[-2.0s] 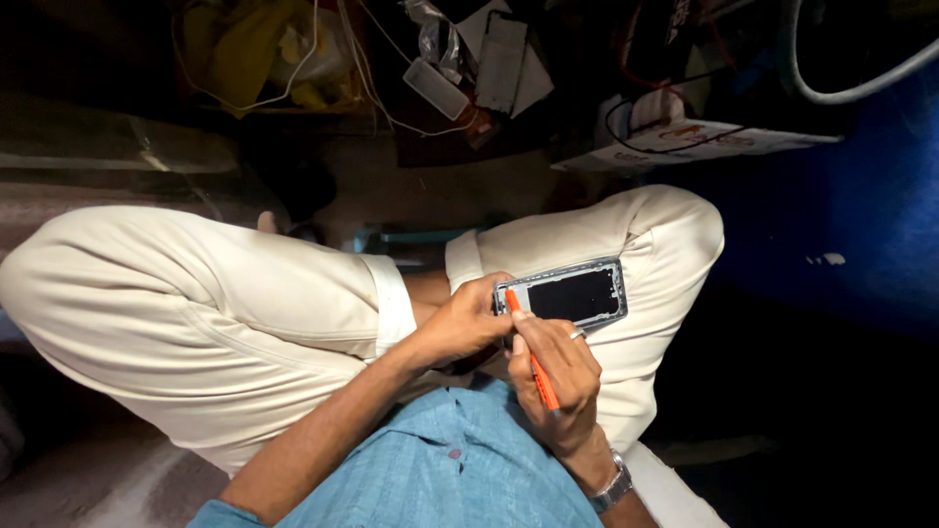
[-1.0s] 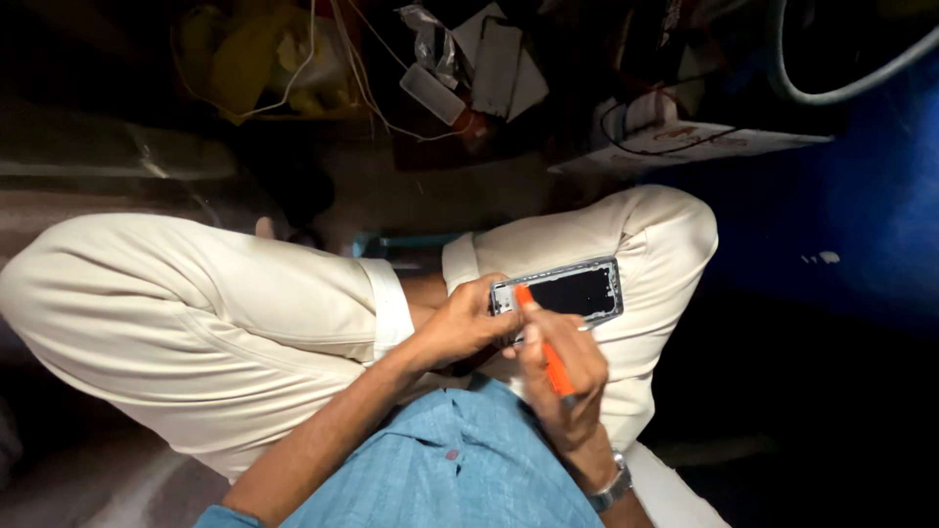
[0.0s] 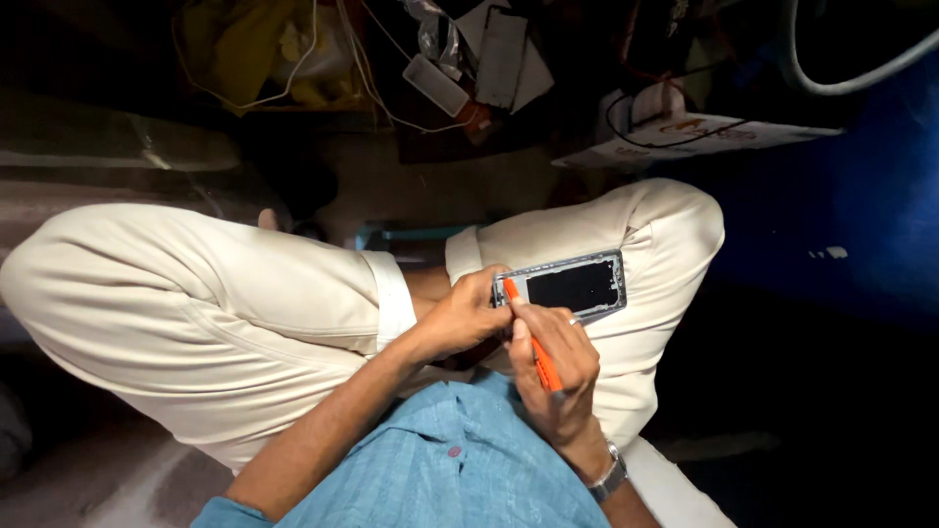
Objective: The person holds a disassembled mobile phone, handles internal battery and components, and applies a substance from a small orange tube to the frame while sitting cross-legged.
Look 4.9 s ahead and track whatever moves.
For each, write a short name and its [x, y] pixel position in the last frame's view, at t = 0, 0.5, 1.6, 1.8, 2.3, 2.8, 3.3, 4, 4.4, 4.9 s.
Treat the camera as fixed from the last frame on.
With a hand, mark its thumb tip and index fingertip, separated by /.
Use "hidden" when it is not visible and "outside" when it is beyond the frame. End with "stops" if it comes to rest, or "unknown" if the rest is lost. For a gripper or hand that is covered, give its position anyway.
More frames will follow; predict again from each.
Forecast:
orange utility knife: [533, 337] [582, 332] [541, 342] [537, 342] [542, 338] [534, 340] [536, 342] [569, 332] [549, 337] [554, 334]
right hand: [523, 326]/[521, 303] [569, 311]/[565, 292] [529, 324]/[527, 300] [523, 325]/[522, 302] [528, 323]/[527, 299] [524, 325]/[522, 301] [530, 323]/[527, 302] [554, 315]/[555, 291] [541, 318]/[538, 295] [538, 317]/[537, 294]

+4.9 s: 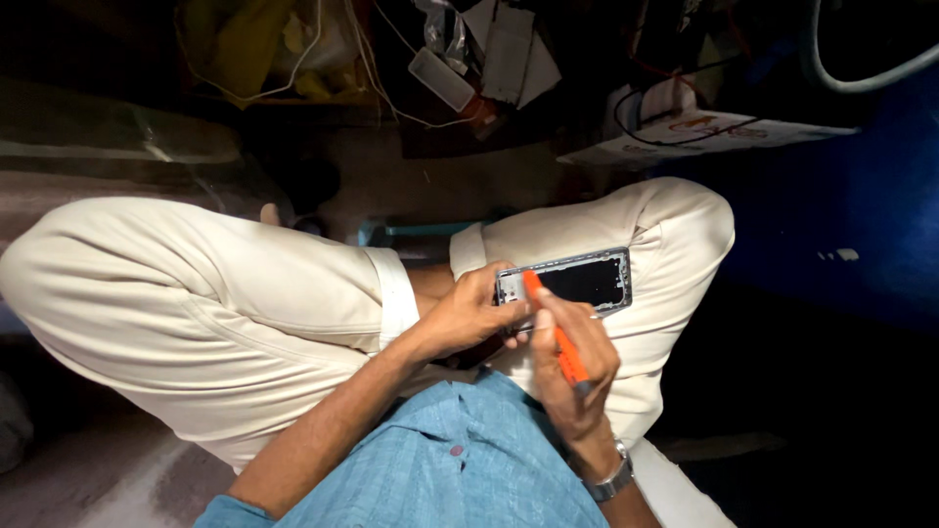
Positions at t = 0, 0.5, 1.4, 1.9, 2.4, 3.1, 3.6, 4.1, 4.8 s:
disassembled phone frame: [565, 289] [563, 289] [553, 279] [558, 315] [556, 315] [553, 317] [553, 315] [566, 316] [567, 318]
orange utility knife: [556, 331] [580, 324] [594, 279] [593, 317] [585, 315] [577, 314] [584, 311] [585, 306] [575, 314]
left hand: [528, 304]/[528, 295] [530, 304]/[524, 293] [547, 256]/[544, 260] [552, 287]/[556, 284] [551, 288]/[554, 283] [552, 287]/[552, 285] [550, 286]/[551, 281] [552, 293]/[564, 280] [552, 297]/[560, 285]
right hand: [540, 315]/[539, 292] [566, 308]/[567, 283] [587, 275]/[590, 247] [587, 307]/[589, 282] [579, 310]/[580, 283] [569, 311]/[570, 284] [579, 306]/[579, 281] [580, 304]/[582, 276] [566, 311]/[565, 284]

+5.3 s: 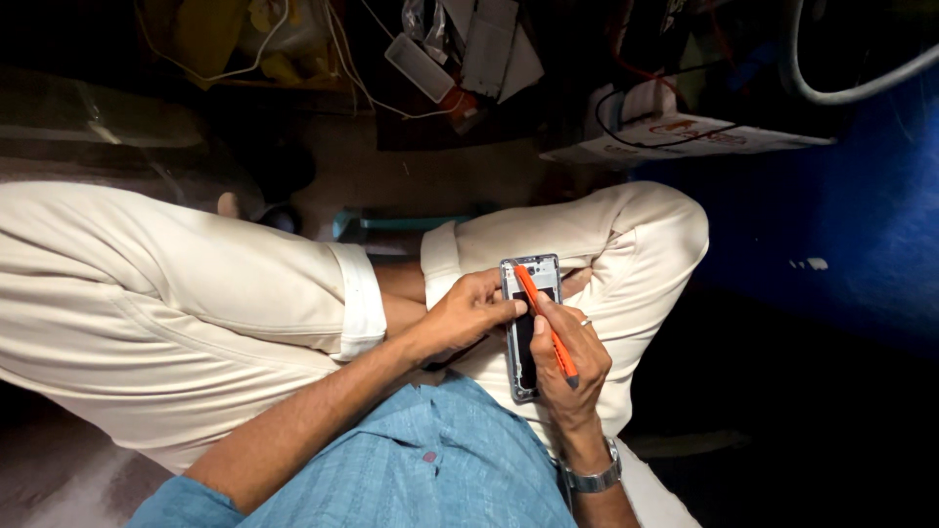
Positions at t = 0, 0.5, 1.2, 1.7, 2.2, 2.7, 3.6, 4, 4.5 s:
orange utility knife: [546, 324] [551, 323] [576, 318] [577, 320] [570, 315] [540, 315] [528, 318] [519, 321] [528, 322]
left hand: [522, 306]/[531, 296] [521, 304]/[531, 291] [518, 305]/[528, 289] [517, 306]/[529, 287] [514, 294]/[525, 277] [517, 293]/[527, 282] stops
right hand: [540, 320]/[544, 293] [549, 317]/[552, 292] [570, 311]/[577, 288] [574, 311]/[582, 289] [564, 309]/[569, 282] [532, 312]/[537, 285] [519, 319]/[522, 288] [510, 322]/[513, 292] [521, 324]/[518, 298]

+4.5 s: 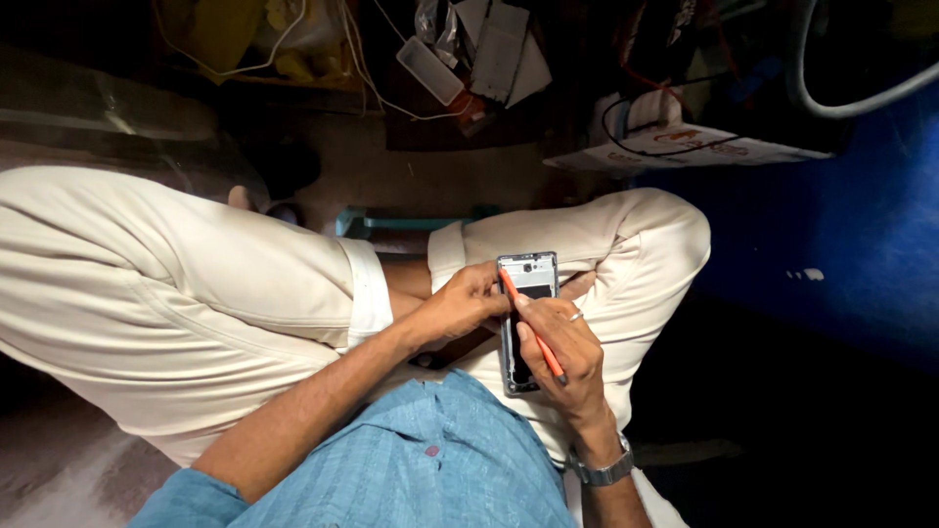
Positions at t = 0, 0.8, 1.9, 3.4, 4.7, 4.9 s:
disassembled phone frame: [530, 323] [505, 339] [491, 336] [496, 323] [509, 319] [511, 321]
orange utility knife: [531, 323] [556, 322] [545, 328] [560, 332] [570, 331] [569, 331]
left hand: [513, 302]/[525, 288] [508, 307]/[524, 297] [500, 302]/[518, 299] [492, 293]/[511, 273] stops
right hand: [524, 325]/[522, 299] [545, 317]/[550, 294] [533, 325]/[536, 301] [553, 323]/[558, 301] [563, 319]/[573, 294] [563, 317]/[572, 294]

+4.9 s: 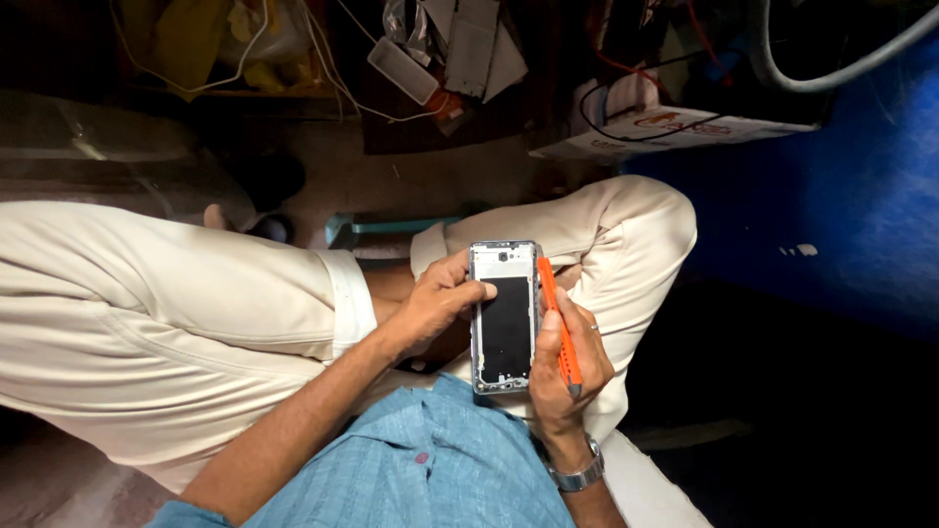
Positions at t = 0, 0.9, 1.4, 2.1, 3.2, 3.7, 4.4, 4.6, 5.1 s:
orange utility knife: [559, 324] [578, 314] [563, 320] [552, 320] [553, 321] [555, 322] [554, 320] [552, 319] [535, 319]
right hand: [552, 311]/[561, 287] [572, 304]/[577, 277] [555, 306]/[563, 281] [543, 309]/[553, 284] [545, 309]/[557, 283] [549, 310]/[560, 286] [547, 309]/[557, 285] [546, 307]/[556, 283] [524, 312]/[533, 286]

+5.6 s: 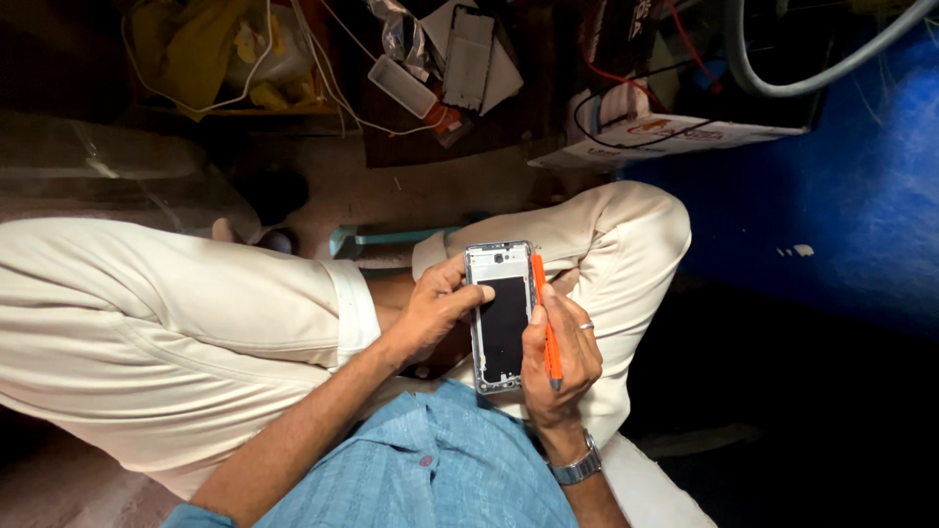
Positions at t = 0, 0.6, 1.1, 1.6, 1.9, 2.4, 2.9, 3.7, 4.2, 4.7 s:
disassembled phone frame: [502, 317] [501, 315] [500, 314] [508, 306] [513, 303] [500, 314] [477, 313] stops
orange utility knife: [547, 320] [545, 318] [528, 319] [510, 315] [492, 324] [530, 307] [567, 304] [544, 303] [548, 304] [557, 305]
left hand: [487, 292]/[499, 270] [487, 291]/[498, 267] [486, 290]/[497, 266] [489, 289]/[500, 269] [492, 290]/[503, 269] [490, 290]/[501, 274] [506, 287]/[518, 278] [504, 285]/[515, 278] stops
right hand: [538, 309]/[548, 285] [538, 309]/[549, 284] [518, 312]/[527, 284] [500, 309]/[507, 282] [484, 313]/[487, 287] [519, 303]/[523, 275] [549, 288]/[552, 255] [526, 281]/[526, 254] [530, 279]/[529, 253] [538, 282]/[539, 255]

